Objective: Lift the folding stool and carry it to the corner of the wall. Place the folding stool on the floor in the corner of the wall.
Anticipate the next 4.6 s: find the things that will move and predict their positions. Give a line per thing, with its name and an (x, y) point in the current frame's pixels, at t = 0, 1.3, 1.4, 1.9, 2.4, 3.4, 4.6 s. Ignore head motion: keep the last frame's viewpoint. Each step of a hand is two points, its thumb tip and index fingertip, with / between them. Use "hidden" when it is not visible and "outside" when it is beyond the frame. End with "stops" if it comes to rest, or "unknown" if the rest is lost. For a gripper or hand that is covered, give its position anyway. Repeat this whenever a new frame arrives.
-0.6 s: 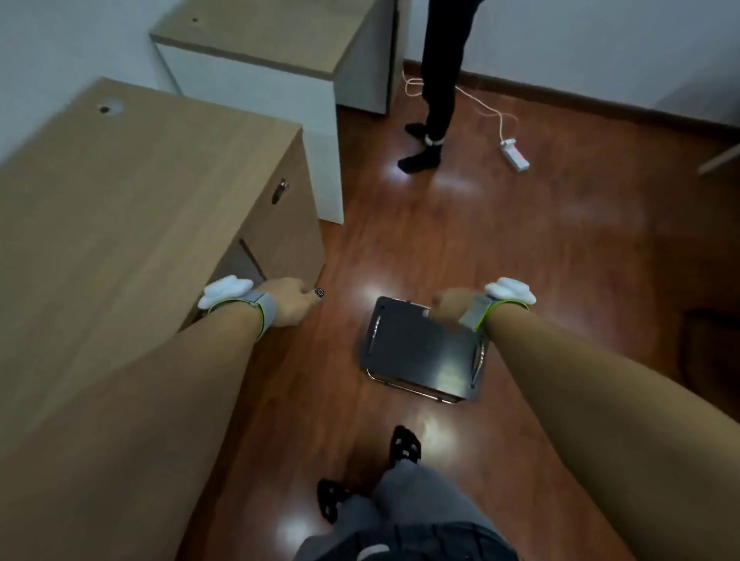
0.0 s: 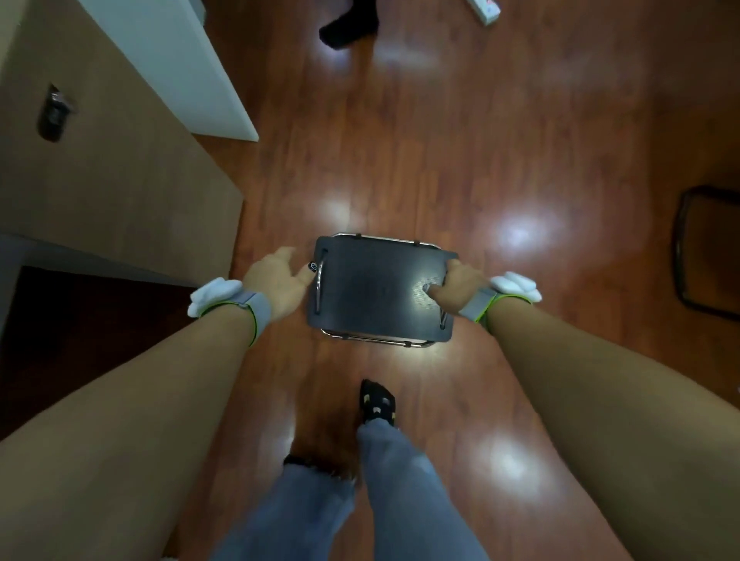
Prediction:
black folding stool with chrome handles: (382, 289) (382, 294) (381, 293) (344, 295) (265, 336) (185, 414) (151, 420)
left hand: (313, 264)/(291, 248) (323, 279)/(318, 266) (321, 279)/(316, 267) (283, 298)/(275, 299) (210, 379)/(202, 384) (149, 496)/(148, 501) (112, 500)/(106, 508)
right hand: (429, 284)/(452, 274) (385, 309)/(414, 278) (385, 310)/(413, 277) (352, 311)/(367, 267) (276, 345)/(268, 299) (201, 415)/(164, 382) (170, 418)/(130, 384)

